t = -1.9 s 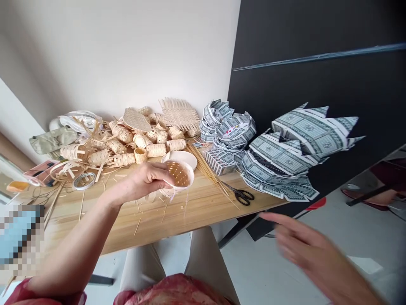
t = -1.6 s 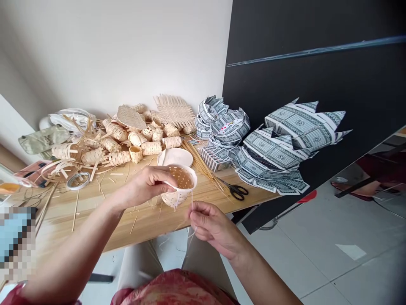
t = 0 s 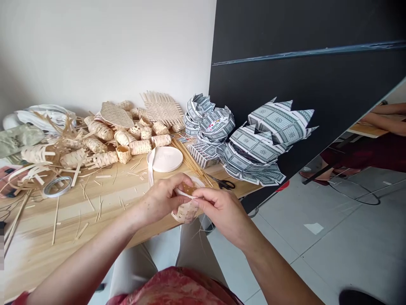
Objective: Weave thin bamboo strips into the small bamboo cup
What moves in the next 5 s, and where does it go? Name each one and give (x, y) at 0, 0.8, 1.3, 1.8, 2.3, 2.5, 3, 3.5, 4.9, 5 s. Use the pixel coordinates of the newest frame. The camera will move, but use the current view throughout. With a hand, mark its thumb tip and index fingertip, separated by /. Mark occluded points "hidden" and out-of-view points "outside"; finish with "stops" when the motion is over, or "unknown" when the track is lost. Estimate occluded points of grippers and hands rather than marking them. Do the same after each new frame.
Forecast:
small woven bamboo cup: (188, 200) (193, 206) (191, 209) (190, 215) (193, 213) (193, 212) (193, 213) (192, 210) (187, 180) (188, 178)
thin pale binding strand: (201, 225) (208, 227) (203, 230) (204, 230) (209, 219) (209, 218) (209, 219) (207, 221) (200, 218) (199, 218)
left hand: (191, 200)/(193, 192) (181, 193)/(174, 190) (185, 189)/(179, 189) (188, 194)/(187, 192) (183, 190)/(186, 195) (185, 193)/(187, 201) (191, 192)/(193, 197) (187, 195)/(192, 192) (189, 191)/(190, 187) (187, 191)/(190, 194)
right hand: (196, 198)/(196, 209) (203, 197)/(202, 205) (201, 200)/(203, 209) (200, 201)/(204, 211) (201, 198)/(203, 208) (201, 199)/(202, 207) (201, 195)/(203, 203) (199, 193)/(200, 201) (194, 189)/(192, 194) (195, 189)/(192, 195)

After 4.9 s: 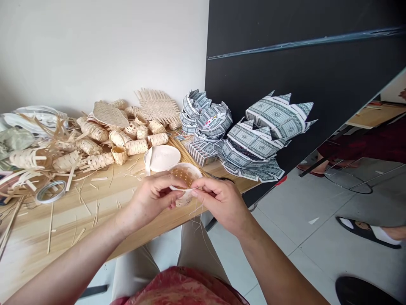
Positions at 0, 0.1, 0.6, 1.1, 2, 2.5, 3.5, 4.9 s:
small woven bamboo cup: (185, 181) (186, 179) (180, 177) (177, 178) (177, 179) (176, 181) (185, 192) (184, 200)
thin pale binding strand: (199, 220) (199, 220) (208, 218) (198, 220) (191, 225) (191, 224) (196, 217) (201, 204)
left hand: (187, 192)/(188, 188) (185, 192)/(188, 196) (172, 205)/(180, 201) (170, 208)/(179, 203) (170, 209)/(179, 204) (170, 210)/(182, 204) (182, 206)/(187, 210) (183, 191)/(180, 191)
right hand: (192, 190)/(190, 195) (193, 190)/(190, 196) (236, 195)/(216, 204) (211, 188)/(209, 204) (204, 190)/(202, 203) (203, 193)/(202, 208) (196, 189)/(196, 206) (186, 184)/(189, 196)

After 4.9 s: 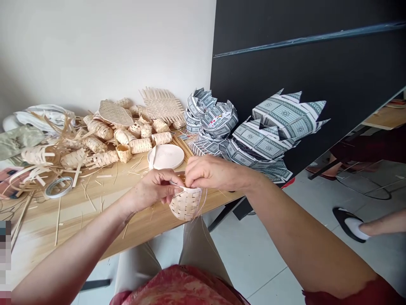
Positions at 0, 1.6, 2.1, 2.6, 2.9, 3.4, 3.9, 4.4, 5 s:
small woven bamboo cup: (186, 199) (157, 160) (141, 154) (159, 156) (161, 161) (160, 165) (175, 171) stops
thin pale binding strand: (203, 203) (207, 198) (200, 193) (191, 187) (183, 187) (201, 189) (180, 202) stops
left hand: (186, 190)/(183, 190) (160, 171)/(167, 167) (144, 162)/(150, 158) (161, 170)/(170, 165) (162, 174)/(171, 170) (154, 167)/(156, 165) (167, 172)/(164, 174) (169, 175)/(167, 176) (171, 178)/(170, 179)
right hand: (189, 183)/(192, 195) (271, 222)/(271, 222) unknown

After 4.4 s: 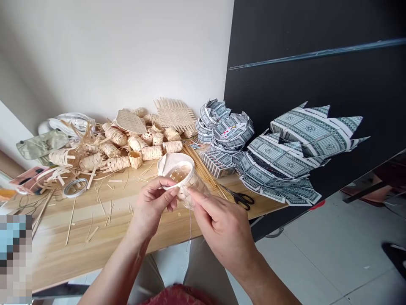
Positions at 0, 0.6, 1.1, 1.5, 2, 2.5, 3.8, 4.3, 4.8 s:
small woven bamboo cup: (185, 181) (184, 182) (179, 179) (182, 180) (185, 184) (185, 192) (176, 210) (157, 196) (180, 181)
thin pale binding strand: (190, 219) (191, 220) (189, 219) (194, 225) (196, 226) (196, 230) hidden hidden hidden
left hand: (179, 187)/(176, 188) (181, 190)/(180, 192) (180, 191)/(181, 193) (184, 197)/(190, 195) (183, 200)/(190, 199) (186, 216)/(195, 213) (170, 211)/(173, 213) (152, 196)/(155, 200) (180, 187)/(179, 190)
right hand: (201, 197)/(185, 190) (202, 199)/(186, 190) (203, 199)/(185, 193) (202, 199)/(195, 211) (199, 201)/(197, 218) (197, 201)/(199, 214) unknown

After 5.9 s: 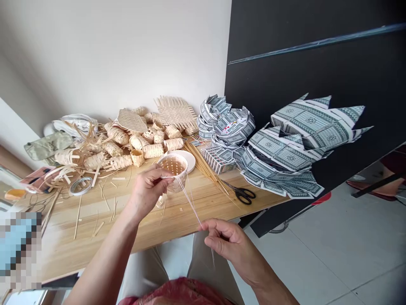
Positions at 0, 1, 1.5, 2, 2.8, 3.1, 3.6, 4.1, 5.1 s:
small woven bamboo cup: (173, 172) (199, 203) (205, 209) (196, 207) (192, 190) (195, 181) (198, 176) (194, 179) (190, 180)
thin pale binding strand: (192, 208) (223, 209) (237, 199) (260, 190) (263, 192) (218, 199) (214, 221) stops
left hand: (175, 179)/(176, 181) (198, 202)/(196, 202) (200, 210)/(205, 213) (191, 203)/(191, 201) (191, 195)/(192, 196) (193, 192)/(198, 195) (201, 195)/(205, 194) (195, 190)/(199, 194) (189, 192)/(194, 195)
right hand: (202, 240)/(194, 234) (229, 183)/(239, 202) (242, 181)/(239, 196) (300, 167)/(309, 179) (312, 187)/(313, 190) (232, 209)/(228, 210) (211, 193)/(208, 202) (210, 200)/(209, 208) (205, 194)/(206, 189)

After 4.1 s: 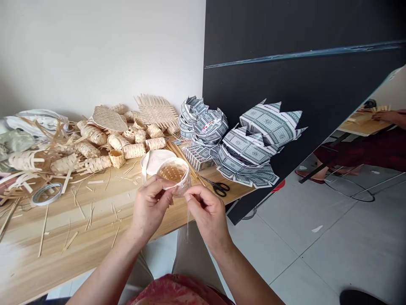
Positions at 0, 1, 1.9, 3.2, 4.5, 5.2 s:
small woven bamboo cup: (174, 176) (170, 178) (175, 192) (168, 176) (163, 176) (165, 183)
thin pale binding strand: (188, 213) (190, 214) (204, 198) (181, 215) (175, 213) (175, 208)
left hand: (175, 188)/(179, 191) (169, 190)/(174, 192) (173, 194)/(177, 198) (167, 194)/(173, 193) (164, 190)/(169, 194) (164, 192)/(164, 193)
right hand: (189, 195)/(188, 203) (184, 190)/(186, 185) (206, 174)/(219, 190) (178, 191)/(180, 198) (179, 193)/(176, 197) (186, 194)/(180, 196)

